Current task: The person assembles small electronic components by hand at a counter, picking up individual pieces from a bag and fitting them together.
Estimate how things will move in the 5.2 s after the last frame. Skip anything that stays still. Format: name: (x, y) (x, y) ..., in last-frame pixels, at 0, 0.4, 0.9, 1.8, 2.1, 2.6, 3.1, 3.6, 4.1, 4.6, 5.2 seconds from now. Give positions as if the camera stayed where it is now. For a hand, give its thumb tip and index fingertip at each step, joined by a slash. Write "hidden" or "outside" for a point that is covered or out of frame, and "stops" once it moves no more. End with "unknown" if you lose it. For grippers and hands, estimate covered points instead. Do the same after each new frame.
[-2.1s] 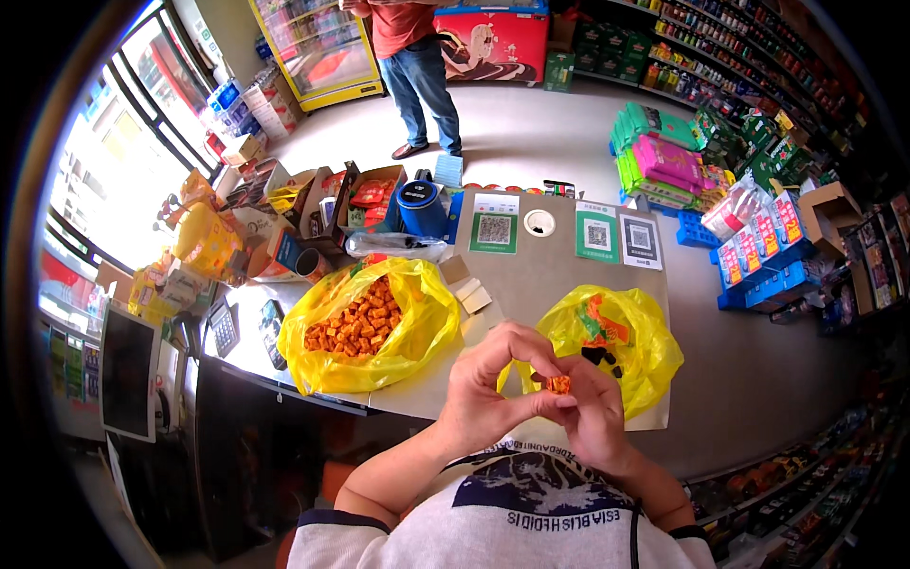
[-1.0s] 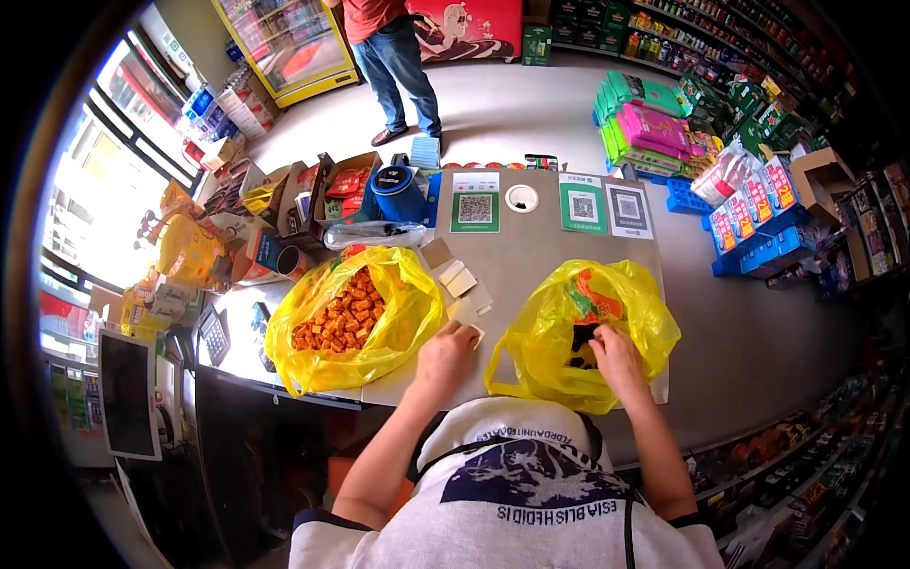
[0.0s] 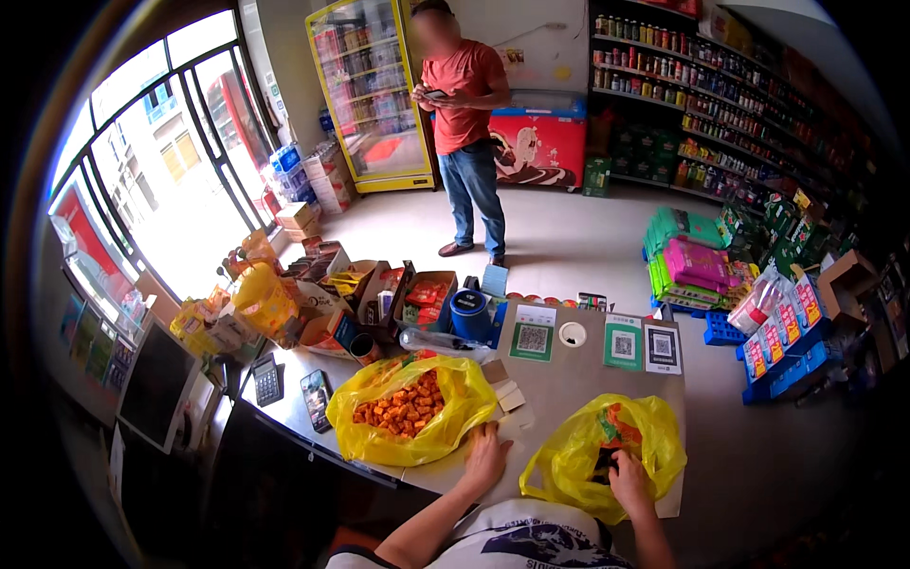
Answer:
small black block: hidden hidden (614, 468) (566, 461) (559, 461) (561, 471) (559, 472) (560, 474) (559, 475) (561, 482) (565, 481)
orange and silver foil wrapper: hidden hidden hidden hidden (548, 462) (552, 469) (554, 470) (551, 469) (552, 470) (557, 476) (562, 476)
left hand: (509, 444)/(498, 432) (516, 440)/(502, 425) (509, 432)/(505, 429) (517, 442)/(517, 430) (540, 459)/(545, 441) (548, 471)/(553, 441) (546, 473)/(555, 446) (554, 480)/(555, 447) (551, 481)/(553, 449) (554, 489)/(551, 451) (547, 480)/(554, 457)
right hand: (612, 469)/(616, 459) (614, 469)/(618, 462) (614, 472)/(616, 461) (567, 470)/(570, 457) (564, 471)/(565, 455) (567, 479)/(572, 465) (566, 481)/(568, 468) (567, 485)/(568, 471) (567, 486)/(569, 470) (574, 490)/(577, 473) (574, 488)/(578, 478)

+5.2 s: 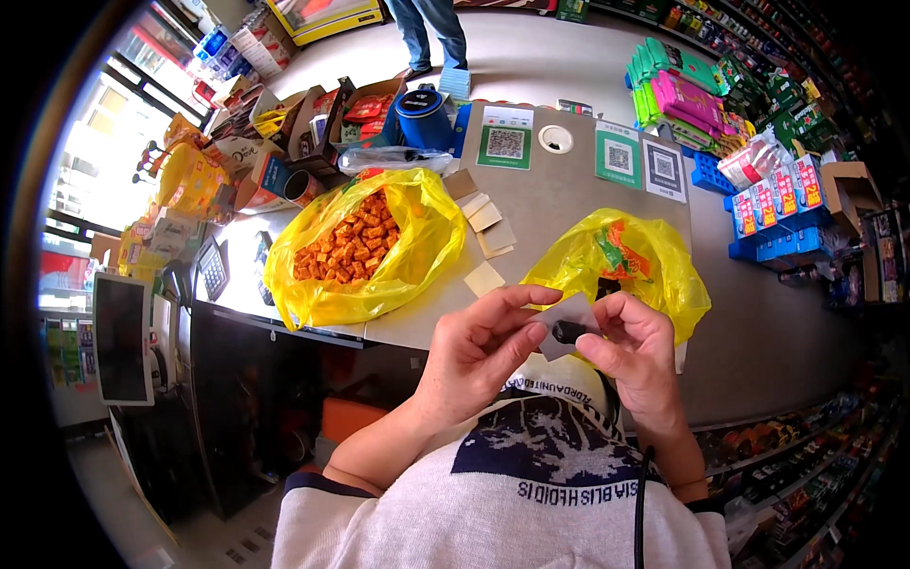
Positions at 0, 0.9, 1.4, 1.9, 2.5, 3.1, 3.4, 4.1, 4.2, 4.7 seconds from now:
small black block: (569, 331) (554, 333) (570, 338) (561, 335) (563, 336) (565, 339) (563, 337) (570, 350) stops
orange and silver foil wrapper: (566, 326) (554, 327) (567, 332) (562, 332) (565, 329) (568, 335) (568, 333) (572, 339) stops
left hand: (543, 331)/(551, 294) (543, 339)/(537, 287) (530, 330)/(530, 292) (536, 332)/(542, 325) (548, 343)/(543, 333) (550, 354)/(541, 344) (549, 355)/(544, 343) (558, 356)/(553, 348) (559, 359)/(554, 352) (557, 366)/(552, 355)
right hand: (582, 343)/(586, 327) (592, 340)/(583, 328) (581, 349)/(575, 336) (575, 345)/(571, 334) (573, 347)/(571, 338) (573, 356)/(568, 341) (571, 354)/(566, 340) (586, 358)/(582, 340) (584, 363)/(583, 343) (576, 370)/(582, 351)

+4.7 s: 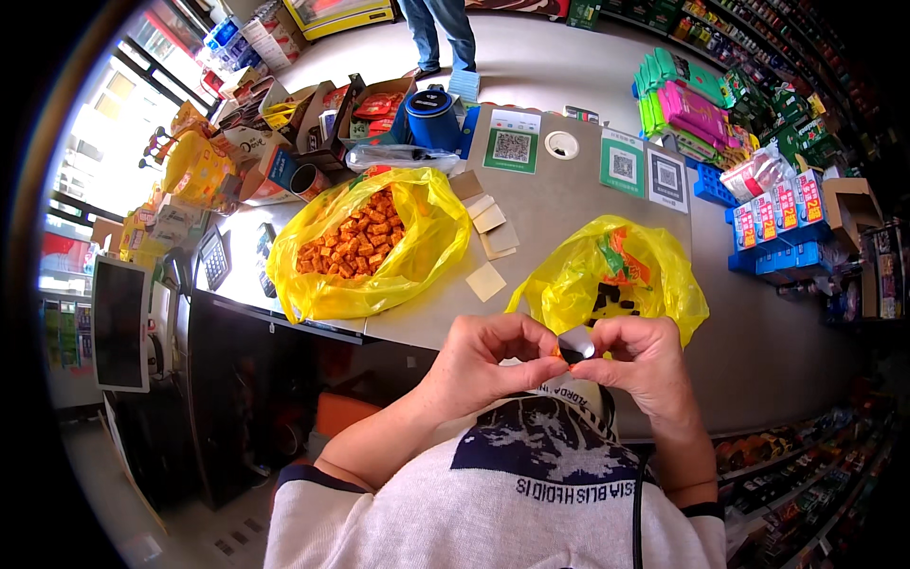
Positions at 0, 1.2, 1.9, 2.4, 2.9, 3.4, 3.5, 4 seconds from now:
orange and silver foil wrapper: (574, 347) (578, 338) (579, 346) (580, 347) (577, 348) (555, 356) (556, 354) (566, 361)
left hand: (557, 367)/(552, 356) (558, 357)/(545, 335) (556, 365)/(553, 344) (555, 367)/(550, 352) (553, 365)/(550, 353) (548, 369)/(530, 342) (549, 368)/(529, 340) (553, 367)/(560, 345)
right hand: (575, 371)/(581, 353) (587, 350)/(585, 333) (581, 364)/(586, 347) (586, 359)/(589, 344) (581, 360)/(577, 346) (574, 373)/(568, 349) (573, 372)/(569, 348) (575, 371)/(576, 354)

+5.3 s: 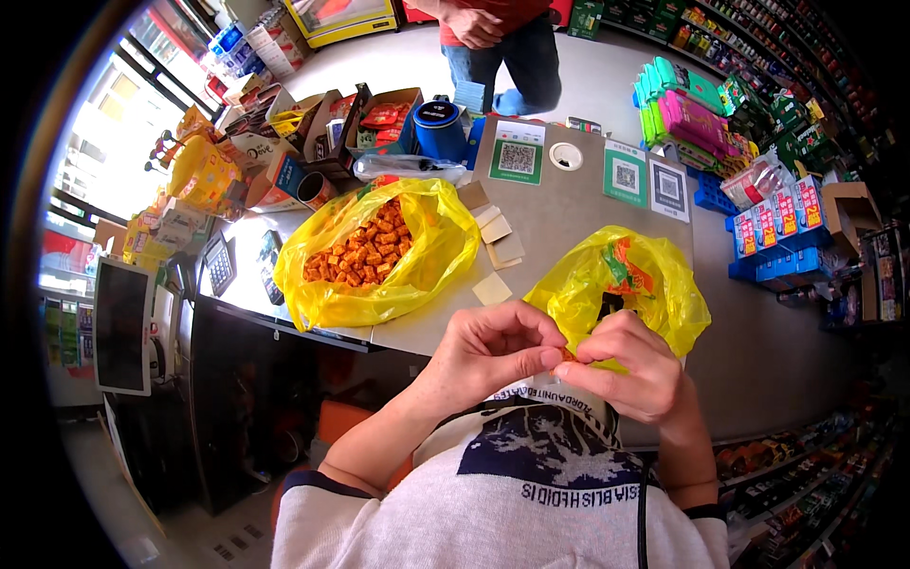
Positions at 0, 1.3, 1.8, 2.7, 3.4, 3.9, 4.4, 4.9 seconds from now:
orange and silver foil wrapper: (567, 357) (558, 355) (563, 335) (535, 317) hidden hidden hidden hidden
left hand: (553, 360)/(559, 345) (554, 350)/(553, 325) (553, 346)/(544, 328) (527, 301)/(522, 304) (556, 291)/(553, 277) (559, 271)/(557, 258) (564, 266)/(560, 255) (560, 272)/(552, 263)
right hand: (581, 385)/(569, 367) (567, 364)/(565, 343) (576, 339)/(581, 320) (540, 333)/(539, 315) (576, 282)/(583, 272) (576, 268)/(587, 258) (586, 263)/(587, 251) (585, 271)/(591, 259)

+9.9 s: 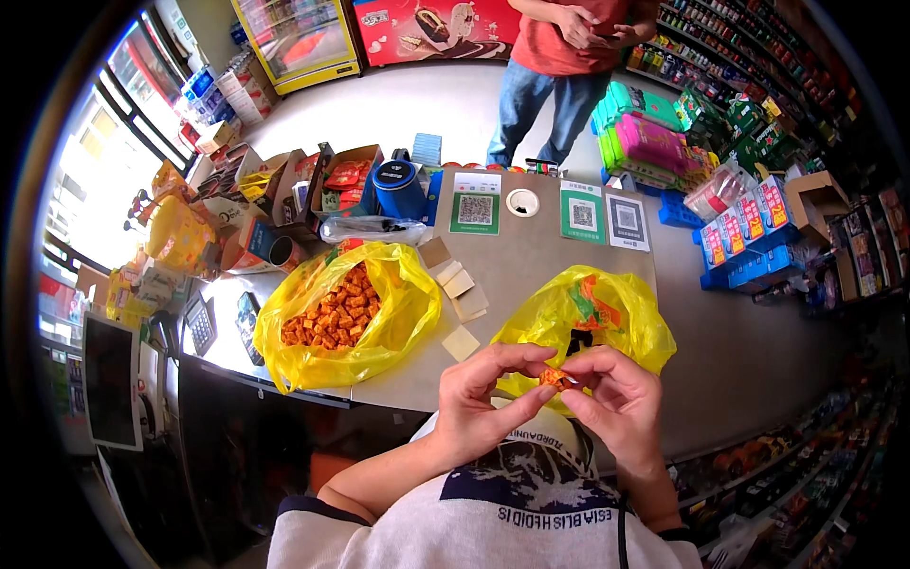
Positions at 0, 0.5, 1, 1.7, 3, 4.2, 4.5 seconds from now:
orange and silver foil wrapper: (559, 380) (560, 399) (547, 375) (552, 360) (555, 337) (546, 352) (526, 355)
left hand: (549, 396)/(545, 357) (545, 400)/(546, 385) (535, 379)/(536, 366) (541, 363)/(544, 350) (556, 360)/(545, 328) (548, 360)/(530, 338) (546, 364)/(521, 338)
right hand: (565, 397)/(568, 372) (566, 406)/(568, 390) (554, 389)/(561, 372) (565, 380)/(571, 370) (571, 347)/(577, 326) (564, 352)/(555, 330) (550, 343)/(531, 336)

